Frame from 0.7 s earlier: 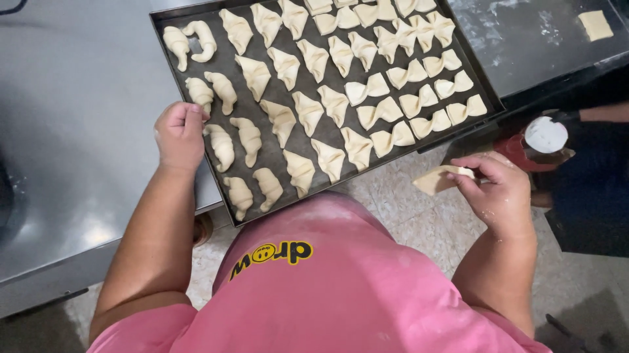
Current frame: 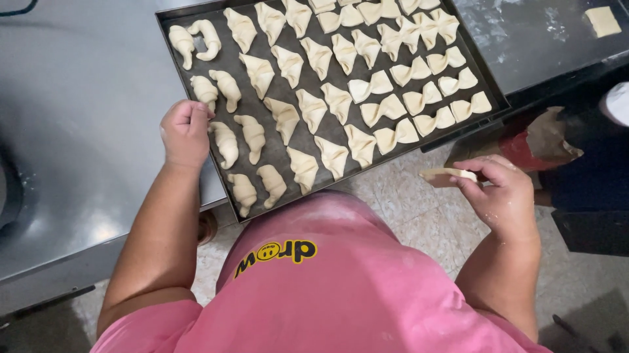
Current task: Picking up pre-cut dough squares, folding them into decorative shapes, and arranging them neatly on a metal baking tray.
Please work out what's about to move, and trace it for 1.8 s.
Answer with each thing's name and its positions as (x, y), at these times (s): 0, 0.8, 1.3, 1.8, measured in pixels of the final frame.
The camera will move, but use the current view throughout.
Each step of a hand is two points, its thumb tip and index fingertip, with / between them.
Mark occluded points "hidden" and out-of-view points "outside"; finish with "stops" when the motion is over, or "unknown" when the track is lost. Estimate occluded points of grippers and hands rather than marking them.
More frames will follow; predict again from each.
right hand: (449, 177)/(456, 166) (450, 181)/(455, 172) (462, 180)/(467, 170) (453, 178)/(455, 167)

